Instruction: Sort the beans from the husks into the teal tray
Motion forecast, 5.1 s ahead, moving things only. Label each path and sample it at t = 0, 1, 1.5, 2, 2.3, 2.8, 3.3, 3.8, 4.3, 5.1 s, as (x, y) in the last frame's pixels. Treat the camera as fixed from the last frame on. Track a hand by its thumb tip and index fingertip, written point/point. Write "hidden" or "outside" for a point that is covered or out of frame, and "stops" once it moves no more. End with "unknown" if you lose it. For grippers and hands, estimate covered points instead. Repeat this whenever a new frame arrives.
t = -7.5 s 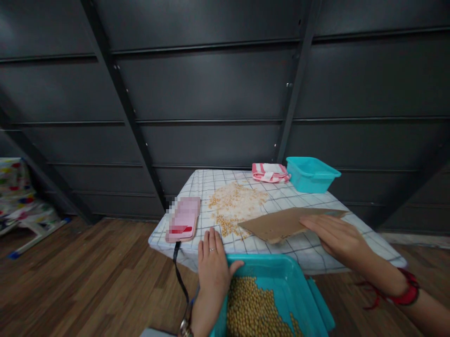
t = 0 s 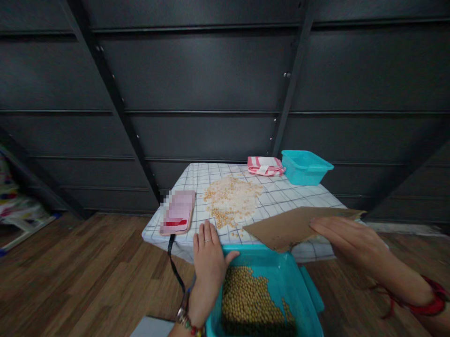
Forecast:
brown cardboard sheet: (297, 227) (295, 235) (281, 232) (289, 233) (282, 233) (293, 231) (299, 224) (300, 229) (302, 233) (295, 218)
right hand: (337, 229)/(312, 229) (329, 237)/(309, 234) (323, 231)/(299, 233) (332, 237)/(309, 237) (319, 234)/(299, 237) (336, 236)/(313, 235) (340, 228)/(310, 226) unknown

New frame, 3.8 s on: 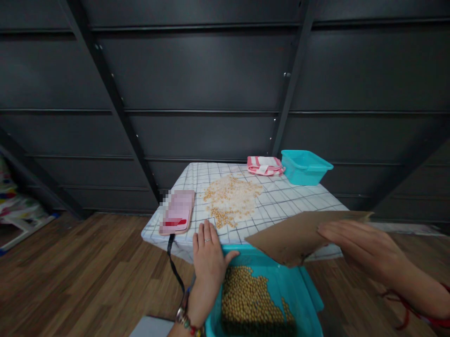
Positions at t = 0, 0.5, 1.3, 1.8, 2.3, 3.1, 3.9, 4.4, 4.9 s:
brown cardboard sheet: (299, 229) (301, 234) (294, 218) (268, 203) (249, 199) (253, 206) (253, 207) (259, 210) (258, 213)

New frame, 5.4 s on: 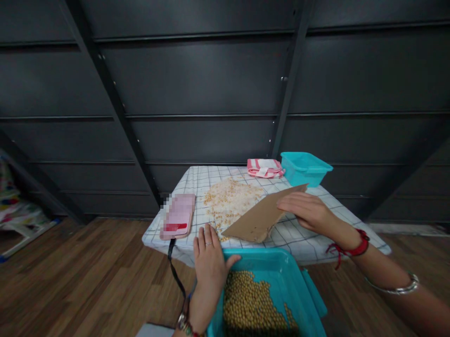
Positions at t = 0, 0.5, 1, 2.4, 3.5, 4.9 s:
brown cardboard sheet: (263, 214) (266, 210) (258, 215) (269, 212) (251, 215) (248, 207)
right hand: (296, 208)/(277, 209) (299, 205)/(278, 206) (290, 207)/(271, 210) (301, 208)/(280, 209) (260, 197)/(244, 194) (255, 195)/(242, 192)

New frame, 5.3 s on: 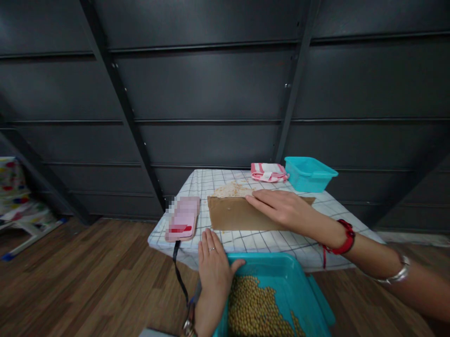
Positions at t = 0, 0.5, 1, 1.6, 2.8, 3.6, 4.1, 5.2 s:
brown cardboard sheet: (255, 213) (251, 206) (243, 216) (246, 217) (241, 218) (244, 218) (240, 220) (243, 223)
right hand: (264, 205)/(247, 200) (263, 201)/(243, 197) (246, 199)/(225, 192) (247, 197)/(228, 193) (236, 203)/(223, 193) (238, 203)/(227, 200) (233, 204)/(227, 206) (226, 206)/(223, 206)

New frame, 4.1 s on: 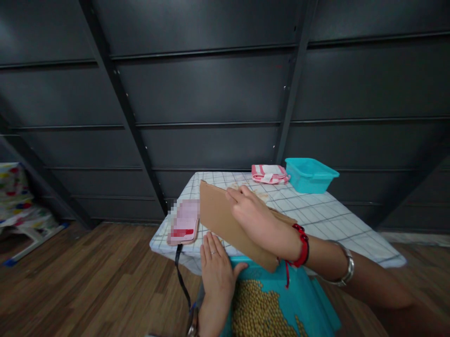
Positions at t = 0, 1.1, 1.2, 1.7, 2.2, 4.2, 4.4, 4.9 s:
right hand: (235, 208)/(229, 210) (229, 209)/(225, 209) (226, 213)/(224, 204) (238, 200)/(231, 198) (239, 209)/(233, 209) (217, 211)/(218, 196) (222, 208)/(222, 203) (225, 205)/(225, 196)

